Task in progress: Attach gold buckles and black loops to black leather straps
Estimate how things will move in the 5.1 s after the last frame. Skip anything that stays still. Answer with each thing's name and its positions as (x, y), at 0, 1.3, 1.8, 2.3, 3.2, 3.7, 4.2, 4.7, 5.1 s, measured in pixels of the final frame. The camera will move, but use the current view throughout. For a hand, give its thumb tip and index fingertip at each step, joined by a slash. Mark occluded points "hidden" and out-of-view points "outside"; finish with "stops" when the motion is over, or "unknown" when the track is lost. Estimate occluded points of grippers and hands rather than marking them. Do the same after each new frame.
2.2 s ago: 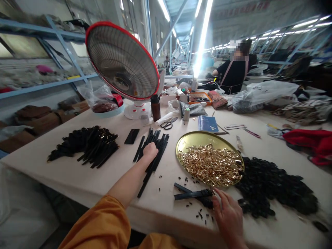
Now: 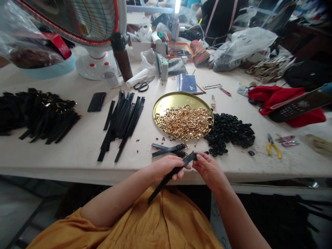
black leather strap: (172, 174) (185, 162) (176, 148) (174, 150) (171, 147) (177, 155) (171, 169) (186, 167) (189, 163)
small black loop: (195, 157) (187, 161) (179, 146) (177, 147) (175, 144) hidden hidden hidden hidden
gold buckle: hidden hidden hidden (199, 125) (185, 145) (180, 154) (183, 163) (184, 165) (187, 164)
left hand: (185, 163)/(190, 169) (187, 164)/(186, 169) (181, 151)/(179, 158) (179, 150)/(177, 157) (180, 147)/(180, 152) (181, 158)/(180, 162) (184, 163)/(181, 167) (187, 169)/(179, 172) (190, 167)/(193, 160)
right hand: (197, 156)/(195, 154) (190, 164)/(190, 166) (201, 140)/(200, 139) (199, 124)/(203, 127) (187, 146)/(187, 144) (182, 156)/(182, 157) (187, 159)/(186, 166) (188, 169)/(187, 170) (192, 164)/(190, 165)

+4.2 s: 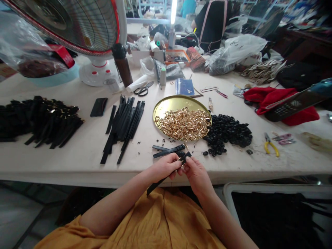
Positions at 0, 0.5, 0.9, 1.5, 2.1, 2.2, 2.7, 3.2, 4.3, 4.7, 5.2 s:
black leather strap: (172, 169) (187, 166) (190, 162) (184, 161) (178, 159) (178, 159) (178, 162) (183, 160) (184, 171) (179, 173) (179, 169)
gold buckle: (183, 163) (184, 164) (187, 163) (186, 160) (182, 157) (182, 157) (182, 161) (184, 159) (184, 169) (191, 170) (190, 168)
small black loop: hidden hidden (208, 150) (207, 147) (194, 156) (191, 156) (188, 159) (188, 158) (187, 174) (186, 176) (182, 168)
left hand: (185, 162)/(181, 166) (188, 168)/(180, 171) (190, 166)/(193, 159) (188, 161)/(186, 164) (184, 158)/(183, 163) (183, 160)/(183, 164) (181, 162)/(182, 167) (183, 160)/(183, 167) (185, 172)/(181, 169) (182, 177)/(179, 176) (181, 173)/(180, 171)
right hand: (187, 158)/(186, 165) (189, 167)/(188, 169) (192, 164)/(190, 165) (211, 149)/(211, 150) (197, 154)/(196, 153) (195, 155)/(193, 155) (192, 158)/(192, 156) (191, 157)/(192, 155) (188, 170)/(184, 170) (189, 170)/(188, 175) (184, 166)/(185, 165)

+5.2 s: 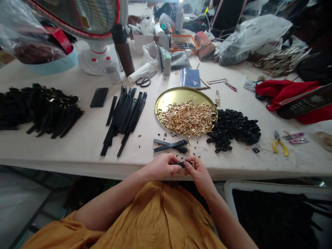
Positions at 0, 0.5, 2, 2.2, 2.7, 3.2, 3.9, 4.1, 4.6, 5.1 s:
black leather strap: (179, 165) (180, 168) (182, 177) (170, 193) (180, 179) (181, 184) (178, 179) (179, 181) (181, 186) (183, 183)
gold buckle: (191, 164) (192, 167) (193, 177) (194, 178) (196, 179) (196, 185) (193, 179) (194, 184) (194, 188) (197, 183)
small black loop: (183, 165) (183, 168) (184, 177) (184, 178) (184, 179) (184, 184) (184, 180) (184, 182) (184, 186) (186, 183)
left hand: (182, 169)/(181, 167) (179, 169)/(183, 170) (182, 180)/(181, 178) (185, 174)/(183, 179) (180, 180)/(176, 187) (180, 185)/(176, 190) (180, 183)/(177, 186) (180, 186)/(175, 188) (183, 187)/(177, 195) (185, 183)/(179, 191)
right hand: (185, 162)/(186, 161) (184, 166)/(185, 166) (187, 176)/(186, 178) (174, 191)/(174, 194) (186, 176)/(186, 178) (187, 182)/(185, 181) (186, 175)/(184, 174) (186, 179)/(183, 177) (185, 184)/(181, 177) (187, 180)/(182, 173)

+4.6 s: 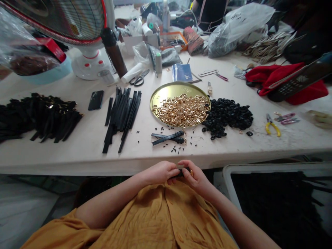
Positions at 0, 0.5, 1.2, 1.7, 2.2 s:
black leather strap: (179, 172) (181, 168) (178, 160) (181, 164) (181, 163)
small black loop: (182, 172) (184, 168) (182, 160) stops
left hand: (181, 172)/(177, 180) (182, 168)/(178, 176) (178, 163)/(174, 169) (180, 166)/(178, 173) (181, 161)/(177, 169)
right hand: (184, 170)/(179, 165) (185, 166)/(180, 161) (185, 158)/(181, 153) (187, 161)/(181, 156) (186, 157)/(181, 154)

